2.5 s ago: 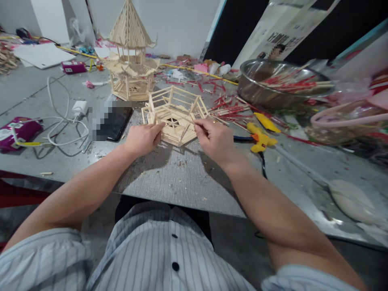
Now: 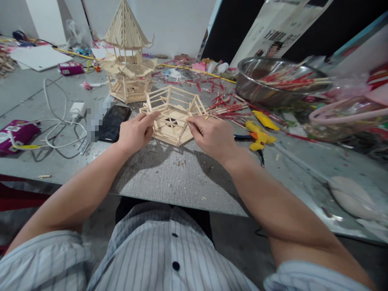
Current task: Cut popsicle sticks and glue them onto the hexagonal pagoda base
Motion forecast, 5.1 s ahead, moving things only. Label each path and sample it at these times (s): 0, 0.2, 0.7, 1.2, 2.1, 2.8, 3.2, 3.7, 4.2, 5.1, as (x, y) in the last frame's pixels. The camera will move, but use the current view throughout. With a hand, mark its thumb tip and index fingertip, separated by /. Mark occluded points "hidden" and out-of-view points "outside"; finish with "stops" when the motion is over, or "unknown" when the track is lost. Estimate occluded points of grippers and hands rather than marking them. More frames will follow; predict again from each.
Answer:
blue ratchet cutter: (242, 137) (242, 137) (242, 137) (242, 137) (221, 137) (291, 103) (264, 109) (250, 112) (264, 117) (204, 137)
long wooden stick: (173, 117) (174, 117) (174, 116) (196, 118) (216, 107) (236, 109) (241, 128) (242, 131) (231, 103) (238, 113)
left hand: (148, 126)/(157, 113) (148, 126)/(157, 113) (151, 122)/(160, 110) (192, 121)/(187, 121) (186, 121)/(184, 129) (197, 126)/(197, 131) (205, 137)/(202, 144) (209, 144)/(204, 150) (198, 127)/(195, 135) (195, 134)/(189, 143)
right hand: (190, 124)/(184, 123) (190, 124)/(185, 123) (189, 124)/(185, 123) (198, 122)/(193, 122) (218, 148)/(227, 145) (274, 119)/(273, 129) (258, 136)/(256, 134) (241, 132)/(218, 130) (233, 135)/(227, 127) (207, 152)/(208, 131)

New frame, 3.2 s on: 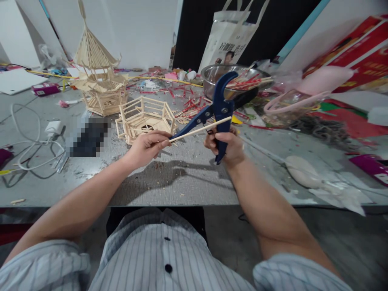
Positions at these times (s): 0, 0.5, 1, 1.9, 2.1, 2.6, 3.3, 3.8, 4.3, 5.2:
blue ratchet cutter: (218, 112) (209, 115) (221, 118) (179, 140) stops
long wooden stick: (197, 130) (199, 132) (186, 111) (192, 118) stops
left hand: (170, 142)/(171, 148) (175, 147)/(173, 152) (164, 133)/(164, 141) (163, 140)/(160, 148) (163, 140)/(160, 148) (165, 140)/(160, 148) (169, 138)/(159, 147) (170, 138)/(161, 145) (171, 138)/(161, 147) (172, 140)/(162, 143)
right hand: (213, 135)/(213, 133) (201, 133)/(185, 133) (197, 136)/(192, 130) (182, 153)/(179, 135) (182, 154)/(180, 135) (182, 154)/(178, 135) (182, 155)/(178, 139) (182, 155)/(180, 145) (181, 155)/(176, 139) (182, 157)/(179, 146)

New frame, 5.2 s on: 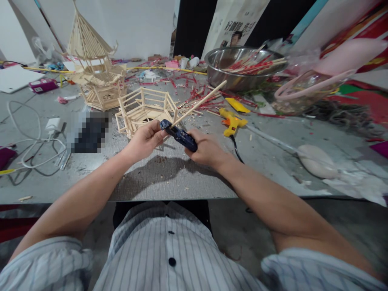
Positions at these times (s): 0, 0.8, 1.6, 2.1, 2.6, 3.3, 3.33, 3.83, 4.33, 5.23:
blue ratchet cutter: (181, 136) (182, 135) (181, 135) (184, 130) (223, 107) (231, 106) (232, 105) (248, 100) (237, 99) (206, 116)
long wooden stick: (196, 106) (200, 107) (196, 103) (193, 93) (197, 119) (197, 131) (197, 131) (197, 121) (205, 129) (194, 139)
short wooden stick piece: hidden hidden hidden hidden hidden (180, 145) (180, 145) (164, 128) (147, 110) (144, 126)
left hand: (174, 132)/(163, 136) (176, 135)/(165, 144) (173, 134)/(169, 141) (173, 132)/(165, 141) (175, 137)/(171, 144) (181, 146)/(182, 149) (181, 146)/(183, 149) (159, 129)/(165, 126) (149, 113)/(149, 115) (135, 122)/(137, 125)
right hand: (185, 150)/(181, 139) (185, 148)/(179, 131) (186, 149)/(181, 138) (189, 144)/(181, 120) (203, 118)/(203, 120) (207, 113)/(212, 113) (206, 113)/(212, 114) (214, 110)/(223, 112) (216, 110)/(224, 109) (202, 128)/(214, 113)

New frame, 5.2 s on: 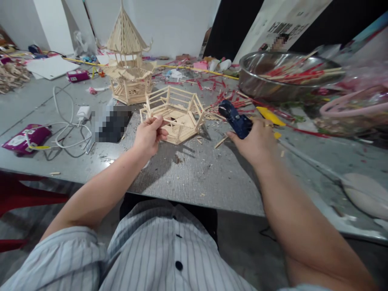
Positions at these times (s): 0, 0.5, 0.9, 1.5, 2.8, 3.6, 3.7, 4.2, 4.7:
blue ratchet cutter: (236, 120) (223, 131) (228, 130) stops
left hand: (160, 117)/(163, 120) (161, 113)/(161, 120) (161, 112)/(158, 121) (159, 107)/(155, 117) (160, 117)/(160, 116) (163, 118)/(163, 116) (163, 118)/(163, 117) (164, 115)/(162, 116) (166, 115)/(162, 115)
right hand: (228, 133)/(245, 119) (216, 136)/(229, 129) (181, 128)/(179, 122) (173, 119)/(173, 124) (175, 121)/(174, 126) (179, 121)/(178, 124) (179, 121)/(178, 124) (179, 120)/(179, 125) (181, 123)/(179, 117)

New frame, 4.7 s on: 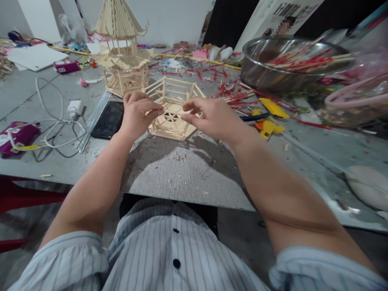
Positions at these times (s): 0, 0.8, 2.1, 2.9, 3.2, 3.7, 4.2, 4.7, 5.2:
short wooden stick piece: (172, 112) (174, 112) (175, 113) (158, 76) (158, 75) (162, 79) (186, 106) (196, 115) (203, 123)
short wooden stick piece: hidden hidden hidden hidden hidden hidden (179, 148) (193, 143) (193, 143)
left hand: (164, 109)/(160, 110) (163, 108)/(161, 109) (161, 110)/(160, 111) (143, 90)/(142, 100) (140, 91)/(141, 97) (146, 92)/(147, 100) (169, 109)/(166, 114) (179, 119)/(173, 124) (182, 127)/(179, 134)
right hand: (181, 118)/(179, 111) (186, 116)/(185, 119) (186, 120)/(184, 121) (170, 128)/(169, 129) (174, 126)/(174, 131) (183, 123)/(182, 123) (187, 154)/(186, 148) (201, 138)/(195, 135) (203, 131)/(197, 123)

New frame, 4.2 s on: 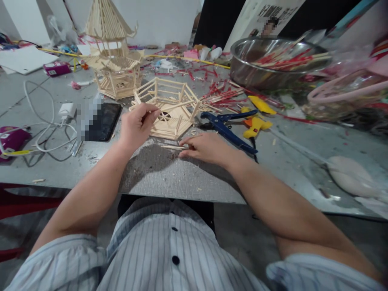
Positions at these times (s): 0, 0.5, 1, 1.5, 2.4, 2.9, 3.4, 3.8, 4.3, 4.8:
short wooden stick piece: (176, 106) (185, 115) (193, 123) (195, 130) (191, 127) (194, 130) (194, 130) (191, 132) (191, 131) (193, 134)
short wooden stick piece: (172, 147) (184, 142) (184, 142) (184, 142) (184, 142) (186, 142) (188, 143) (186, 144) (185, 145) (184, 147)
left hand: (159, 109)/(157, 115) (169, 119)/(165, 125) (173, 127)/(171, 133) (183, 139)/(182, 142) (191, 143)/(180, 145) (186, 144)/(182, 147) (185, 140)/(183, 145) (186, 143)/(183, 149) (187, 143)/(183, 150) (186, 146)/(183, 152)
right hand: (180, 153)/(179, 147) (193, 137)/(187, 134) (194, 130)/(188, 122) (212, 104)/(203, 98) (217, 105)/(214, 101) (189, 140)/(188, 142) (190, 131)/(191, 131) (187, 135)/(190, 134) (185, 136)/(191, 135) (189, 134)/(191, 136)

